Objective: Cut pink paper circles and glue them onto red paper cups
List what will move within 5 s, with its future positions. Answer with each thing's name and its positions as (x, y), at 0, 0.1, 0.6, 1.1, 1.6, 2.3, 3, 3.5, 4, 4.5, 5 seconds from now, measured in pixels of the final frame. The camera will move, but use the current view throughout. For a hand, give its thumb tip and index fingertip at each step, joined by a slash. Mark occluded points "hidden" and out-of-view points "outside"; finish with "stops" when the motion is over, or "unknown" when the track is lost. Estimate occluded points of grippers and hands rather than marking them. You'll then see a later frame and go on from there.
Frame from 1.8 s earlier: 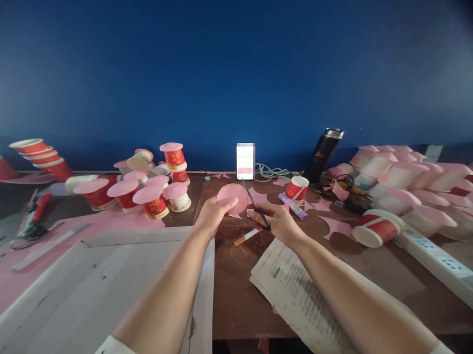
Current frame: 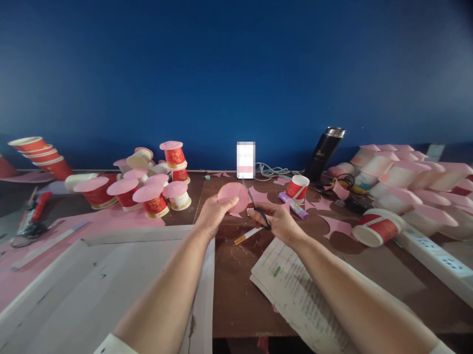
pink paper circle: (234, 198) (234, 198) (234, 198) (233, 197) (233, 197) (232, 197) (231, 196) (231, 196) (230, 195) (227, 194) (224, 192)
left hand: (238, 199)/(237, 196) (238, 200)/(237, 196) (238, 200)/(238, 198) (238, 198)/(237, 197) (238, 198)/(237, 198) (238, 197)/(236, 198) (238, 197)/(236, 197) (235, 195)/(233, 196) (235, 194)/(233, 195) (232, 193)/(230, 194) (230, 192)/(227, 192)
right hand: (249, 210)/(248, 216) (249, 210)/(248, 217) (248, 211)/(255, 222) (248, 211)/(247, 213) (248, 211)/(252, 220) (247, 211)/(245, 211) stops

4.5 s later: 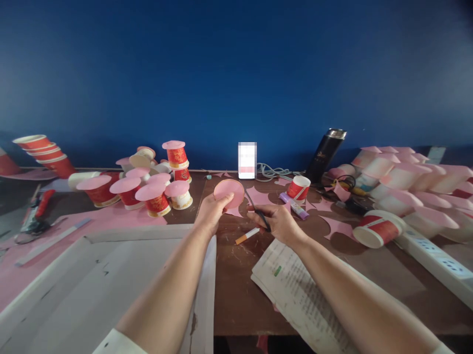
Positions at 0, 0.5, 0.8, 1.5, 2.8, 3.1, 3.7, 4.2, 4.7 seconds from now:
black-handled scissors: (256, 210) (256, 210) (257, 209) (247, 220) (250, 222) (251, 222) (265, 202) (274, 202) (265, 210)
left hand: (233, 193)/(231, 194) (231, 191)/(229, 191) (230, 192)/(226, 194) (229, 189)/(223, 195) (230, 190)/(226, 195) (230, 191)/(225, 197) (226, 190)/(222, 195) (232, 195)/(228, 201) (233, 199)/(230, 204)
right hand: (249, 214)/(246, 210) (250, 213)/(246, 210) (250, 212)/(245, 207) (240, 223)/(235, 221) (240, 225)/(237, 223) (240, 225)/(241, 228) (261, 208)/(267, 209) (277, 207)/(276, 201) (273, 213)/(270, 213)

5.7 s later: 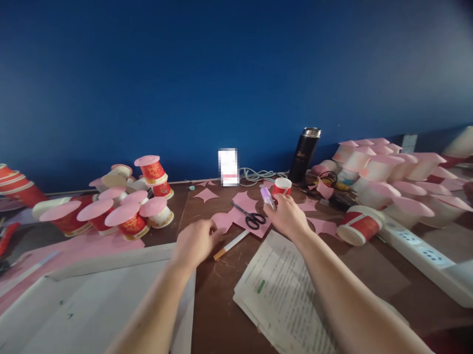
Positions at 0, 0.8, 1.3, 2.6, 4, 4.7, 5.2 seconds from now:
purple glue stick: (269, 201) (241, 210) (238, 213) (243, 216) (246, 209) (241, 212) (239, 216)
purple glue stick cap: (265, 194) (238, 224) (224, 208) (238, 229) (202, 217) (191, 223) (191, 223)
left hand: (222, 230)/(215, 235) (243, 234)/(235, 237) (225, 222)/(226, 202) (244, 230)/(239, 239) (204, 219)/(198, 223) (211, 226)/(216, 228) (216, 236)/(221, 239)
right hand: (268, 204)/(271, 201) (240, 210)/(239, 209) (239, 213)/(237, 206) (242, 206)/(246, 223) (248, 203)/(242, 216) (242, 207)/(238, 215) (238, 210)/(232, 219)

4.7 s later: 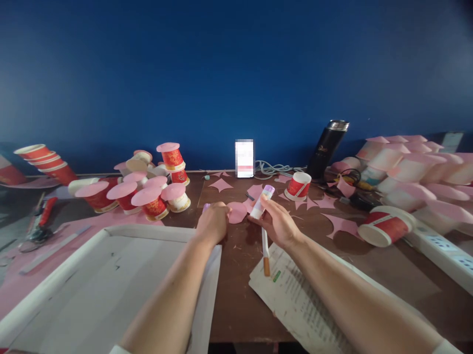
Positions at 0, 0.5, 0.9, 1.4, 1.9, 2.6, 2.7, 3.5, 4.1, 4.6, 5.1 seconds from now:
pink paper circle: (236, 212) (239, 219) (242, 227) (238, 241) (235, 243) (236, 242) (236, 242) (236, 242) (235, 224) stops
purple glue stick: (262, 202) (259, 205) (256, 208) (253, 210) (241, 222) (239, 231) (241, 232) (240, 226) (262, 204) stops
purple glue stick cap: (206, 207) (206, 207) (206, 207) (206, 207) (206, 207) (206, 207) (206, 207) (206, 207) (207, 208) (208, 208) (232, 201)
left hand: (226, 214)/(231, 217) (232, 224)/(236, 228) (243, 231)/(239, 228) (241, 224)/(243, 226) (233, 229)/(237, 230) (235, 227)/(241, 224) (236, 226)/(241, 224) (234, 226)/(241, 226) (229, 198)/(231, 202) (212, 206)/(206, 207) (231, 198)/(231, 198)
right hand: (262, 197)/(256, 205) (258, 199)/(250, 208) (254, 202)/(247, 213) (251, 206)/(245, 217) (233, 236)/(237, 230) (238, 246)/(237, 243) (238, 248)/(240, 245) (237, 240)/(236, 235) (256, 203)/(255, 208) (255, 203)/(252, 203) (250, 211)/(252, 202)

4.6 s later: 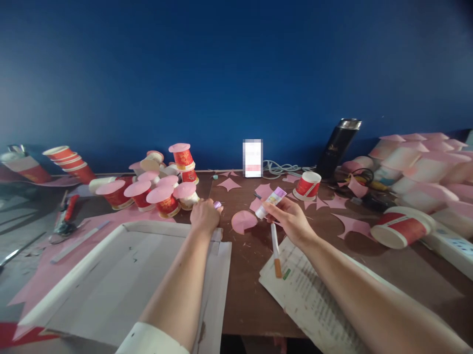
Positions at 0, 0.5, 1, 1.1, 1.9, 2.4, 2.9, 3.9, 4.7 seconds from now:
pink paper circle: (244, 221) (244, 221) (244, 221) (244, 221) (244, 221) (244, 221) (244, 221) (245, 222) (254, 202)
purple glue stick cap: (218, 206) (243, 199) (250, 201) (251, 200) (247, 202) (248, 203) (249, 202) (265, 194) (266, 193)
left hand: (222, 205)/(215, 205) (241, 196)/(241, 197) (245, 198)/(245, 195) (245, 198)/(247, 195) (249, 201)/(252, 199) (251, 202)/(254, 201) (252, 202)/(254, 200) (244, 220)/(237, 213) (250, 201)/(251, 205)
right hand: (266, 202)/(262, 201) (261, 209)/(262, 200) (260, 211)/(261, 200) (261, 211)/(262, 199) (265, 204)/(265, 192) (266, 205)/(264, 196) (266, 204)/(264, 193) (276, 210)/(271, 201) (262, 205)/(266, 215)

